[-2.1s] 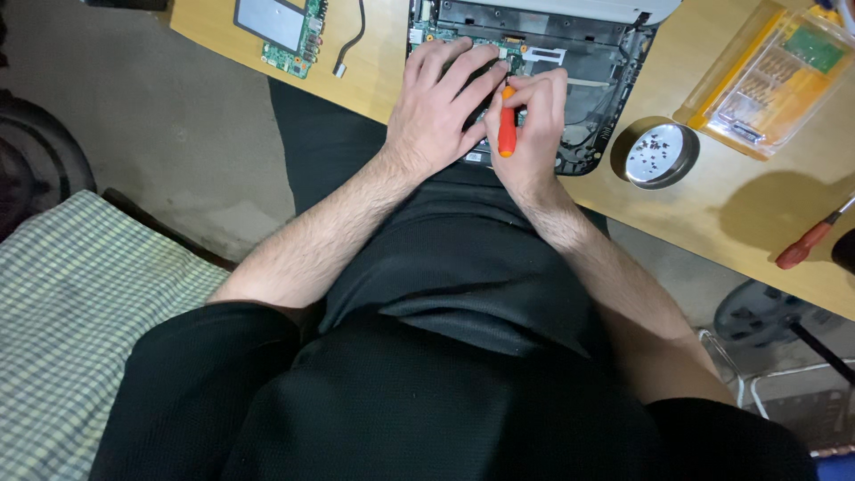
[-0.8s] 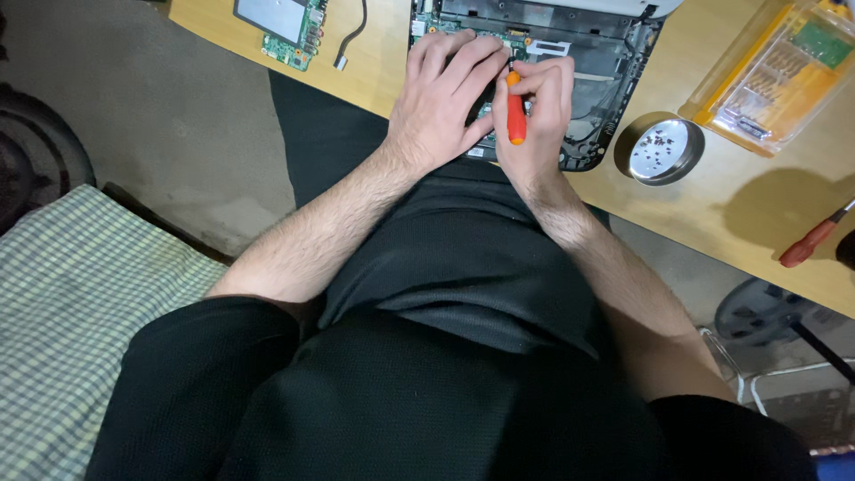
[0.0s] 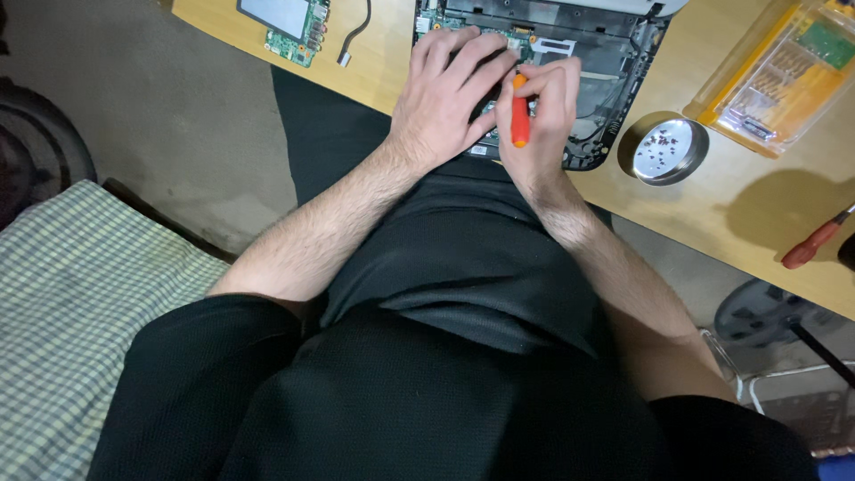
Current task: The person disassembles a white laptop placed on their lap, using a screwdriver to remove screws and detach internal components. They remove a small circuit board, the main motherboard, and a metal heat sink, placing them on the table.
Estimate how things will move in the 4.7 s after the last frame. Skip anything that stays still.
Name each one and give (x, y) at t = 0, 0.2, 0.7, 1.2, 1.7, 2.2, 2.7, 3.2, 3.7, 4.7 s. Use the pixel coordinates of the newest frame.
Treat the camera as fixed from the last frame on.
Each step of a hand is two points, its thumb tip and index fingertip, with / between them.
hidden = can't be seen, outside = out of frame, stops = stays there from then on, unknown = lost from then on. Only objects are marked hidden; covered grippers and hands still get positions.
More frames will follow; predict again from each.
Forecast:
orange and red screwdriver: (520, 107) (526, 109) (576, 99) (545, 83) (546, 85) (597, 80) (587, 103) (521, 103) (448, 59) (445, 65)
left hand: (513, 96)/(512, 53) (511, 99)/(515, 55) (507, 104)/(490, 57) (422, 66)/(407, 31) (398, 69)/(400, 35) (405, 86)/(405, 34) (448, 78)/(437, 50) (410, 70)/(424, 48) (415, 13)/outside (431, 9)/outside
right hand: (514, 80)/(521, 94) (518, 79)/(528, 94) (564, 68)/(558, 56) (522, 65)/(538, 58) (533, 66)/(535, 65) (581, 60)/(596, 42) (569, 71)/(556, 87) (492, 77)/(505, 80) (427, 32)/(438, 36) (427, 33)/(438, 50)

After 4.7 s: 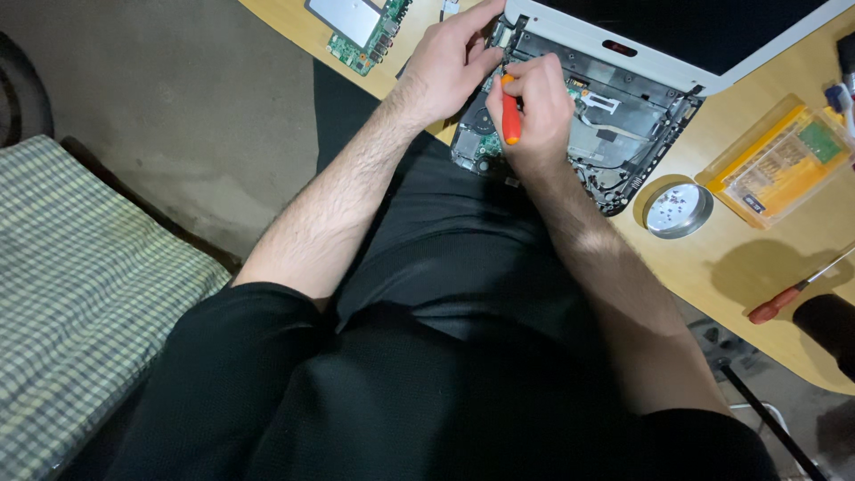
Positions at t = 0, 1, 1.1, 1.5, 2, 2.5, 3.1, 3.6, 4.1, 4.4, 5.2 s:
orange and red screwdriver: (510, 107) (540, 79) (547, 62) (550, 55) (537, 59) (542, 69) (533, 85) (552, 79) (562, 67) (579, 61) (625, 146)
left hand: (498, 50)/(511, 0) (499, 51)/outside (501, 50)/outside (501, 50)/outside (500, 51)/outside (500, 52)/outside (500, 55)/outside (495, 56)/(485, 40) (498, 53)/(508, 29) (498, 57)/(504, 27) (493, 86)/(502, 73)
right hand: (499, 75)/(508, 93) (515, 60)/(530, 53) (518, 48)/(552, 30) (522, 46)/(554, 41) (512, 49)/(539, 49) (515, 55)/(544, 56) (508, 72)/(528, 74) (536, 66)/(553, 67) (543, 56)/(566, 59) (560, 48)/(583, 50) (605, 137)/(590, 131)

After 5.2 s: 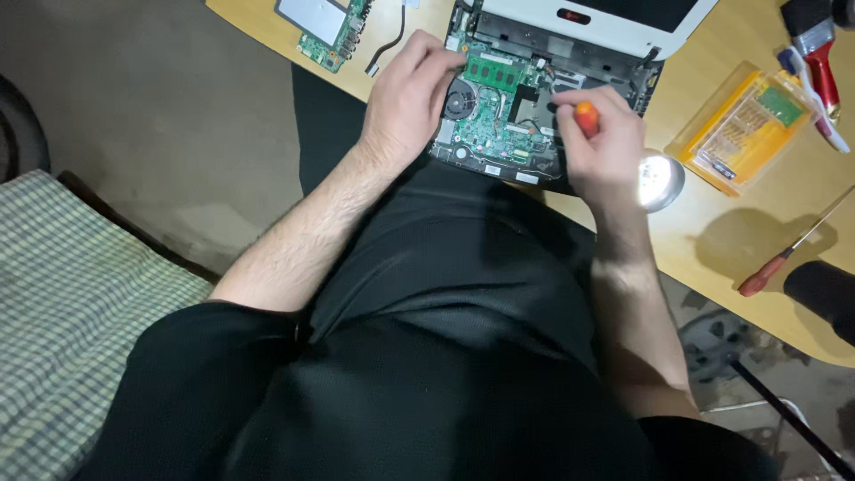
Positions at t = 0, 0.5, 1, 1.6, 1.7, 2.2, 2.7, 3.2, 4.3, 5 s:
orange and red screwdriver: (585, 115) (542, 93) (550, 88) (552, 87) (550, 89) (553, 90) (552, 88) (552, 90) (553, 148) (561, 142)
green RAM stick: (492, 73) (492, 73) (492, 73) (496, 80) (495, 82) (459, 77) outside outside outside hidden
left hand: (455, 68)/(461, 54) (462, 66)/(447, 25) (452, 70)/(456, 35) (469, 82)/(479, 75) (477, 73)/(475, 82) (440, 84)/(442, 96) outside (425, 52)/(426, 43) (436, 122)/(445, 87) (436, 123)/(442, 86)
right hand: (565, 107)/(551, 104) (514, 86)/(531, 95) (521, 86)/(532, 90) (525, 90)/(531, 91) (524, 92)/(529, 97) (525, 93)/(531, 93) (525, 93)/(531, 95) (525, 94)/(536, 97) (535, 151)/(543, 136) (545, 149)/(559, 145)

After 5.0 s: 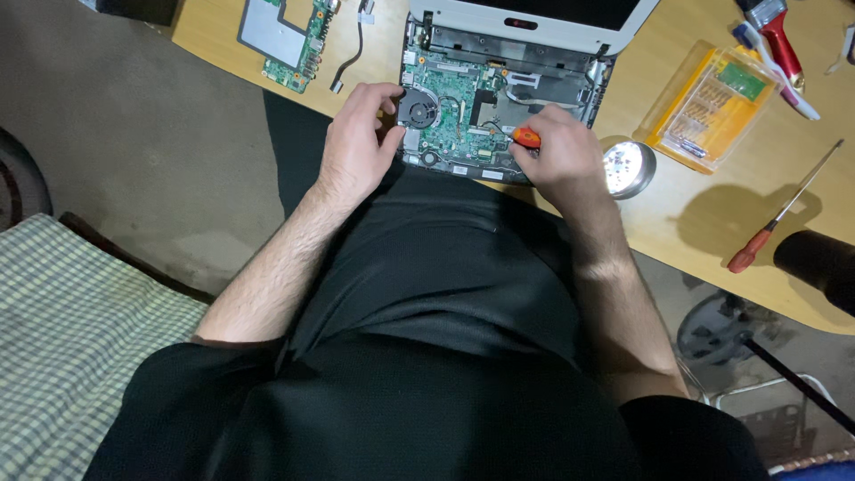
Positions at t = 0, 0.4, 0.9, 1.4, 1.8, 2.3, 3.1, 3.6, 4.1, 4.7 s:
orange and red screwdriver: (526, 136) (511, 138) (515, 134) (515, 131) (518, 134) (530, 139) (568, 103) (607, 40) (565, 159) (535, 159)
green laptop motherboard: (456, 112) (456, 112) (456, 112) (456, 111) (460, 111) (458, 109) (478, 92) (500, 78) (481, 121) (457, 124)
left hand: (400, 130)/(400, 94) (399, 130)/(399, 92) (394, 133)/(398, 89) (394, 133)/(399, 91) (394, 132)/(399, 91) (389, 133)/(398, 92) (391, 132)/(399, 94) (395, 132)/(396, 90) (398, 135)/(416, 117) (431, 182)/(425, 143)
right hand: (511, 144)/(525, 139) (495, 157)/(501, 132) (500, 152)/(510, 131) (497, 160)/(491, 121) (493, 142)/(503, 142) (494, 136)/(499, 142) (539, 90)/(528, 97) (568, 33)/(568, 53) (543, 146)/(531, 138) (503, 156)/(500, 140)

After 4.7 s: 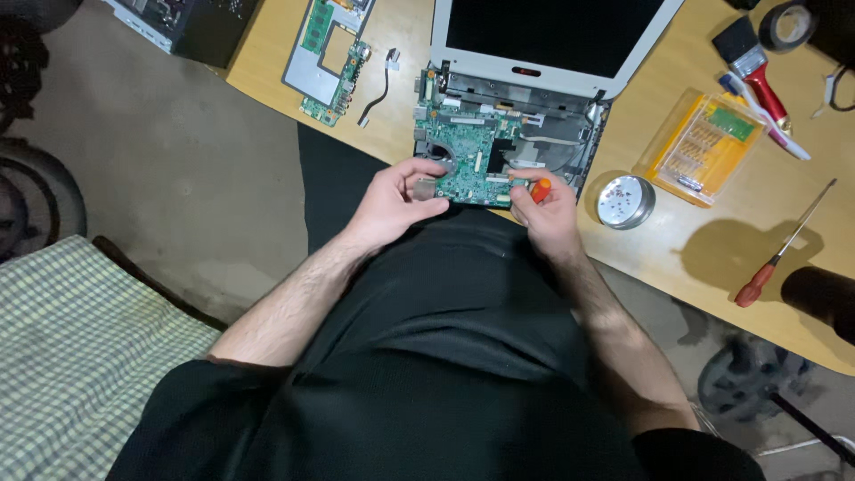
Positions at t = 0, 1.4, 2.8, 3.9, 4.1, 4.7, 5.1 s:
orange and red screwdriver: (540, 190) (511, 205) (620, 229) (473, 118) (461, 121) (460, 123) (444, 122)
green laptop motherboard: (469, 158) outside outside hidden hidden hidden hidden
left hand: (444, 207)/(440, 173) outside (420, 167)/(416, 141) (425, 174)/(432, 151) (426, 171)/(431, 150) (440, 195)/(431, 150) (441, 197)/(431, 148)
right hand: (511, 186)/(508, 172) (484, 217)/(484, 208) (600, 204)/(603, 201) (453, 123)/(470, 110) (445, 122)/(460, 114) (447, 123)/(460, 116) (425, 121)/(448, 111)

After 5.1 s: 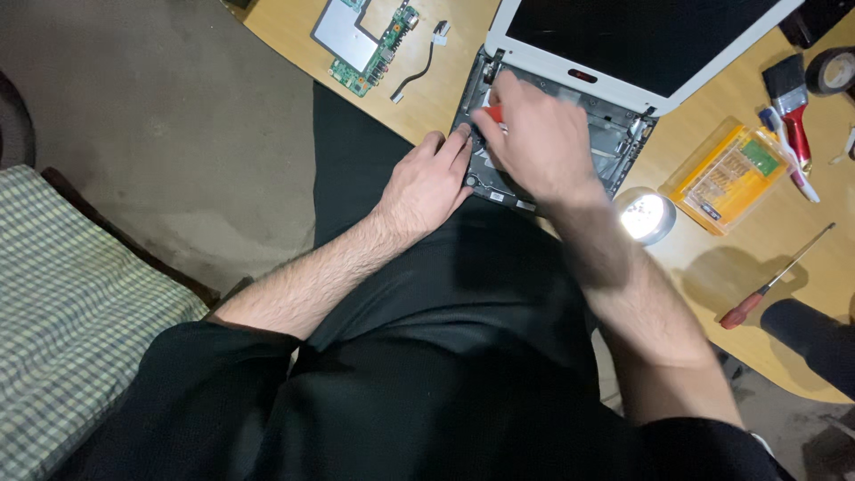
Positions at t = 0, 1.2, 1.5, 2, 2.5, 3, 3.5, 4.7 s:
orange and red screwdriver: (493, 115) hidden hidden hidden hidden hidden hidden (563, 115)
right hand: (474, 111)/(499, 104) (455, 102)/(480, 74) (461, 102)/(484, 79) (466, 120)/(472, 91) (481, 107)/(467, 92) (481, 102)/(473, 90) (486, 104)/(483, 93) (544, 108)/(549, 92)

